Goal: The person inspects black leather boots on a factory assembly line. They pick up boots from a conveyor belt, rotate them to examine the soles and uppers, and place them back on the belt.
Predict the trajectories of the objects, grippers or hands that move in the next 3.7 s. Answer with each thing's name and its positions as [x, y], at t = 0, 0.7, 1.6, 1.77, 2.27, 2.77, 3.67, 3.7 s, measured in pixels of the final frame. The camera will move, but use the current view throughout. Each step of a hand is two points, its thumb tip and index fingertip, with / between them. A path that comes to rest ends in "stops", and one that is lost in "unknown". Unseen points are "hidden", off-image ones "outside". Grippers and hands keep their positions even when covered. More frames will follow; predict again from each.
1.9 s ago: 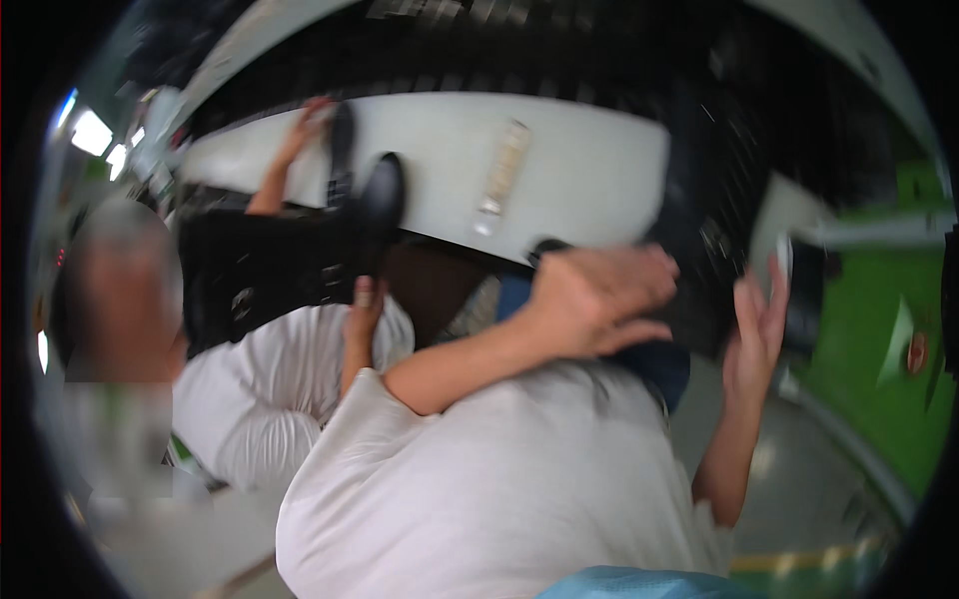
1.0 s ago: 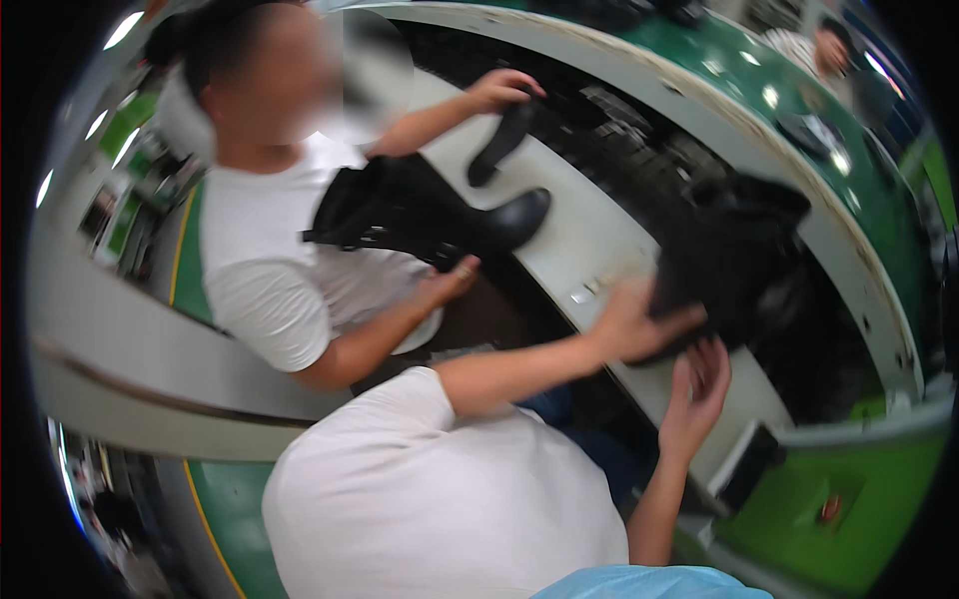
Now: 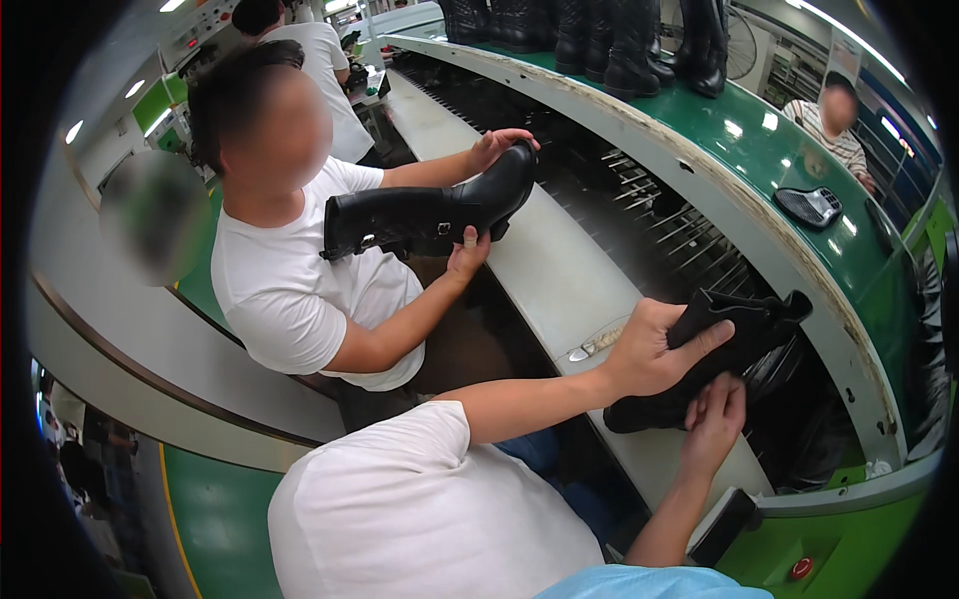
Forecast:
black buckled leather boot: [704, 356] [652, 326] [715, 126] [715, 101] stops
black rubber sole: [808, 207] [808, 207] [808, 207] [808, 207] [789, 181] [795, 178] [670, 404] [672, 406]
black buckled leather boot: hidden hidden hidden hidden hidden [727, 399] [670, 530] [671, 530]
left hand: [725, 335]/[721, 335] [643, 348]/[646, 342] [725, 87]/[694, 45] [798, 192]/[802, 146] [789, 227]/[788, 211] [790, 208]/[800, 175] [719, 348]/[715, 347] [723, 350]/[719, 350]
right hand: [723, 377]/[714, 387] [700, 456]/[699, 451] [713, 375]/[720, 376] [746, 312]/[767, 309] [749, 312]/[756, 306] [727, 349]/[725, 346] [742, 467]/[715, 444] [740, 469]/[712, 447]

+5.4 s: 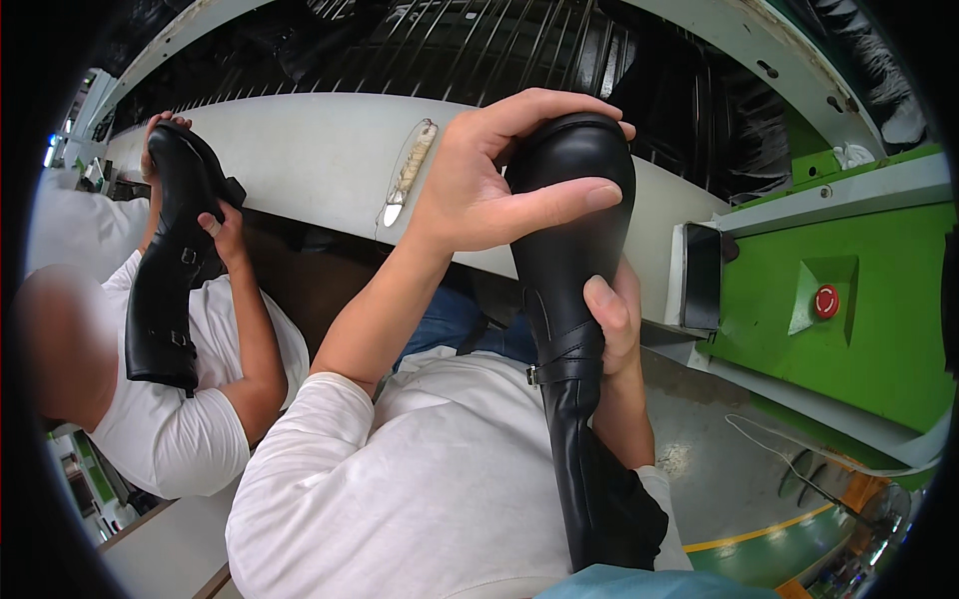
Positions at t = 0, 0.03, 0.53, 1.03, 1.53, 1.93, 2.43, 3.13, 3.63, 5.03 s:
black rubber sole: [577, 121] [577, 121] [586, 151] [558, 162] [541, 201] [565, 241] [558, 226] [552, 293] [537, 283] [621, 329]
black buckled leather boot: [577, 344] [577, 345] [581, 366] [564, 385] [584, 362] [603, 355] [618, 351] [597, 166] [537, 214] [605, 168]
left hand: [599, 192]/[611, 109] [599, 193]/[612, 109] [607, 227]/[626, 140] [599, 263]/[594, 159] [466, 265]/[437, 182] [508, 313]/[516, 241] [509, 295]/[515, 231] [472, 291]/[471, 236] [501, 297]/[489, 247] [564, 328]/[568, 291]
right hand: [596, 280]/[559, 228] [597, 280]/[559, 228] [603, 302]/[569, 242] [602, 296]/[562, 242] [617, 285]/[636, 263] [642, 289]/[631, 271] [647, 267]/[627, 233] [650, 211]/[661, 234] [544, 293]/[543, 263] [670, 219]/[702, 180]

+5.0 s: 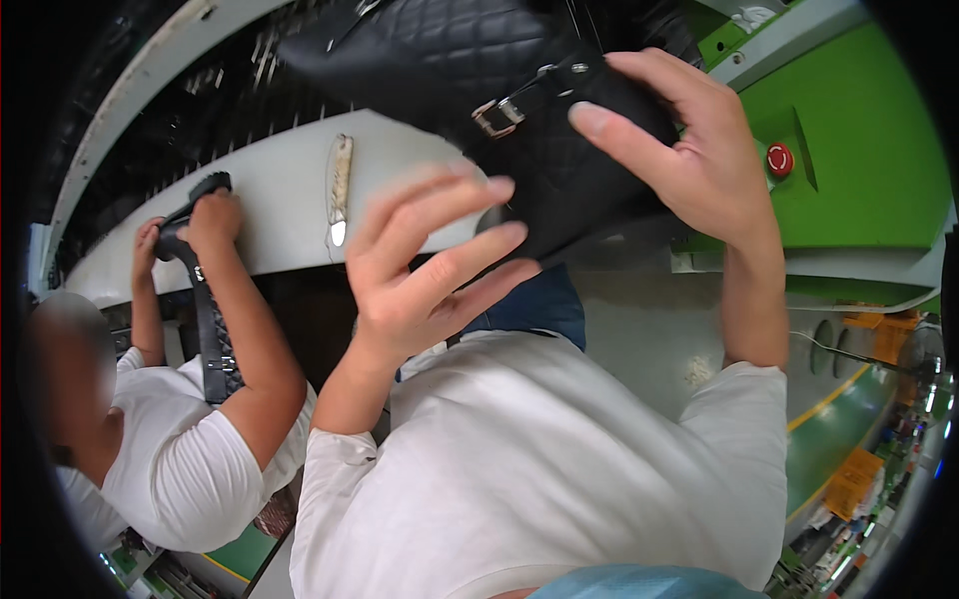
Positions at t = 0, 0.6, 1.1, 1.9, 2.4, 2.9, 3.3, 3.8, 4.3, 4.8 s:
black rubber sole: [577, 247] [604, 136] [602, 144] [628, 159] [470, 219] [515, 226] [532, 219] [568, 212] [571, 219] [581, 217]
black buckled leather boot: [502, 105] [452, 158] [483, 132] [520, 155] [411, 119] [477, 166] [505, 180] [455, 176] [456, 175] [463, 164]
left hand: [524, 268]/[508, 227] [500, 179]/[452, 91] [523, 190]/[492, 93] [531, 222]/[515, 121] [373, 136]/[450, 91] [475, 233]/[475, 184] [517, 219]/[504, 150] [557, 223]/[552, 158] [586, 226]/[553, 174] [588, 222]/[562, 178]
right hand: [578, 124]/[600, 82] [701, 145]/[627, 89] [625, 112]/[571, 94] [642, 151]/[602, 110] [483, 258]/[502, 152] [560, 222]/[554, 182] [571, 221]/[562, 192] [579, 222]/[584, 185] [597, 219]/[605, 202] [605, 216]/[599, 178]

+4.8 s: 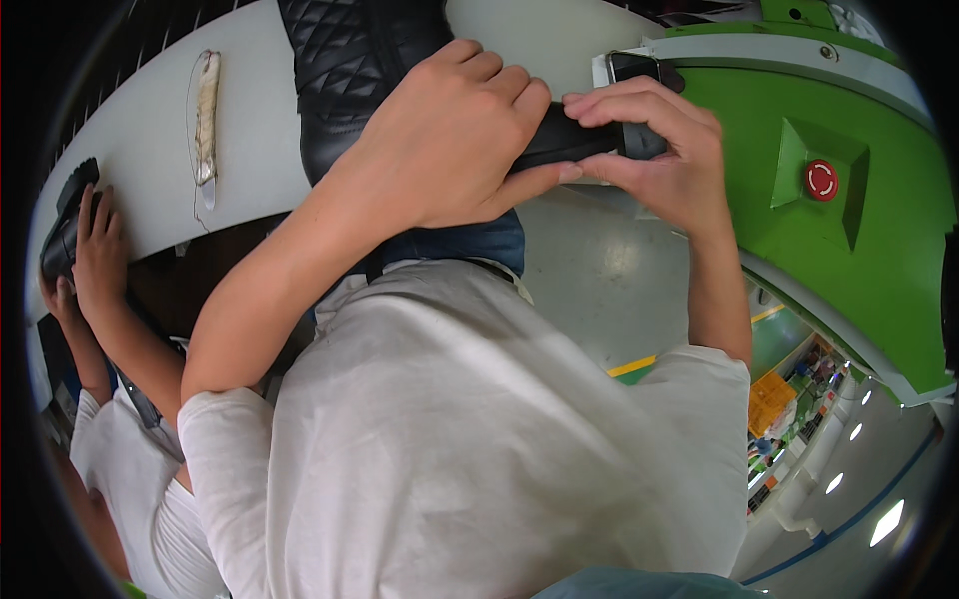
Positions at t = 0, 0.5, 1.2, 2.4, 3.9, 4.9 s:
black rubber sole: [547, 162] [531, 167] [403, 212] [416, 209] [437, 247] [427, 108]
black buckled leather boot: [375, 75] [381, 45] [440, 89] [460, 99] [727, 55] [175, 161]
left hand: [557, 170]/[527, 100] [533, 183]/[526, 94] [377, 224]/[344, 156] [429, 206]/[414, 127] [218, 108]/[269, 19] unknown
right hand: [580, 161]/[585, 114] [578, 177]/[592, 83] [469, 193]/[469, 167] [464, 187]/[468, 188] [646, 154]/[758, 100] [320, 107]/[354, 132]

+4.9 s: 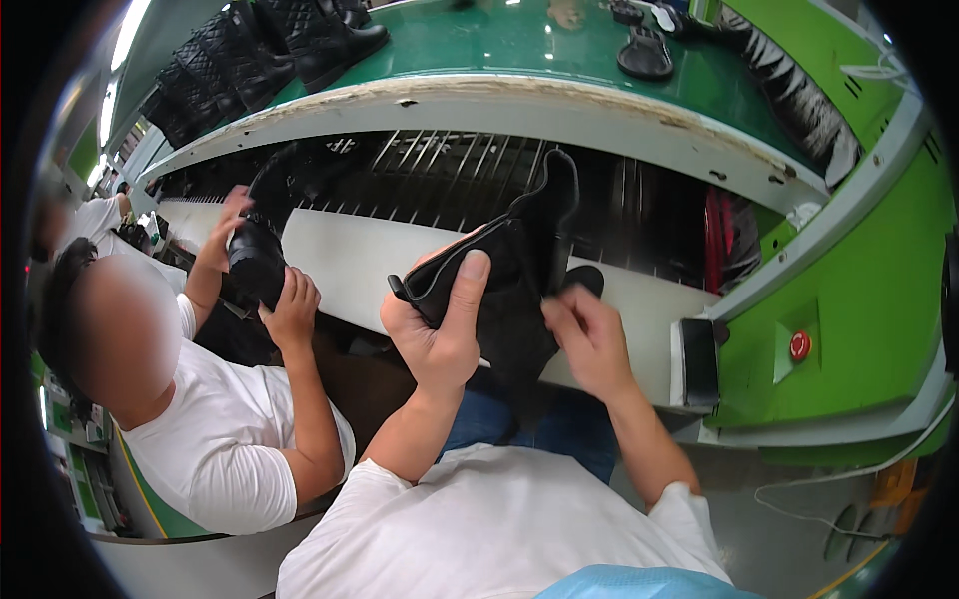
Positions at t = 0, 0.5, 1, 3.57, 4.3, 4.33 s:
black rubber sole: [579, 331] [582, 315] [449, 166] hidden hidden hidden
black buckled leather boot: [509, 285] [509, 284] [302, 119] hidden hidden hidden
black rubber sole: [646, 52] [646, 52] [646, 52] [560, 153] [568, 287] [562, 287]
black buckled leather boot: hidden hidden hidden [655, 417] [612, 421] [607, 420]
left hand: [476, 263]/[471, 239] [547, 352]/[526, 325] [325, 128]/[314, 117] outside [574, 223]/[599, 219] [571, 226]/[598, 220]
right hand: [545, 305]/[551, 324] [564, 347]/[565, 362] [556, 353]/[563, 360] [656, 307]/[621, 316] [651, 350]/[603, 324] [645, 357]/[597, 327]

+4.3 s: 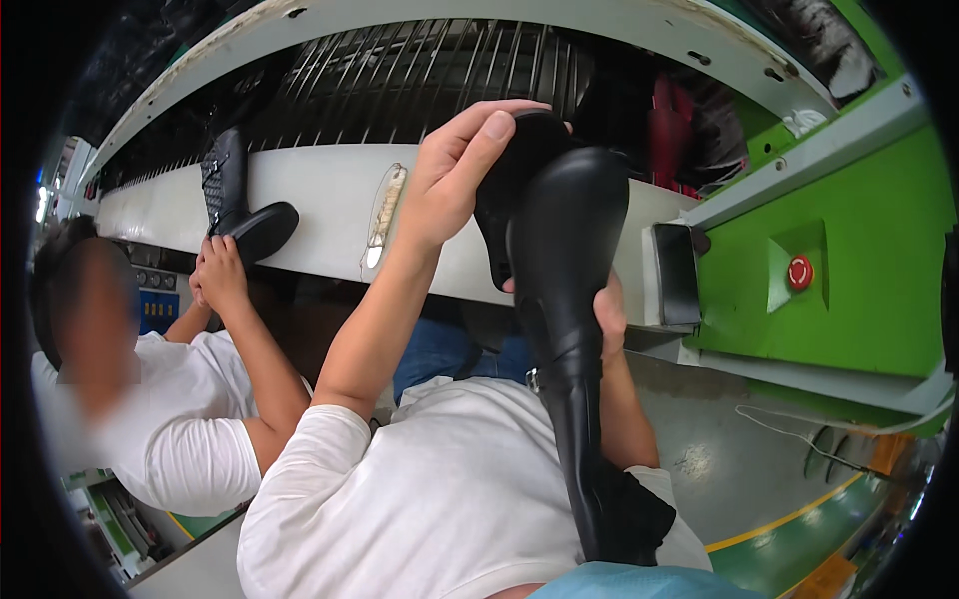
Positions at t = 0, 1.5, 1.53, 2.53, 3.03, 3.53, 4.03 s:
black rubber sole: [502, 195] [520, 163] [520, 163] [498, 188] [507, 196] [559, 253] [553, 256]
black buckled leather boot: [572, 352] [542, 348] [542, 348] [533, 386] [555, 384] [583, 379] [594, 379]
left hand: [503, 116]/[543, 108] [538, 220]/[535, 135] [538, 220]/[535, 135] [530, 273]/[514, 166] [496, 285]/[457, 172] [478, 343]/[480, 249] [479, 338]/[483, 267]
right hand: [614, 277]/[553, 239] [565, 303]/[520, 254] [564, 303]/[520, 254] [542, 335]/[520, 252] [567, 313]/[594, 279] [645, 313]/[676, 260] [621, 299]/[607, 274]

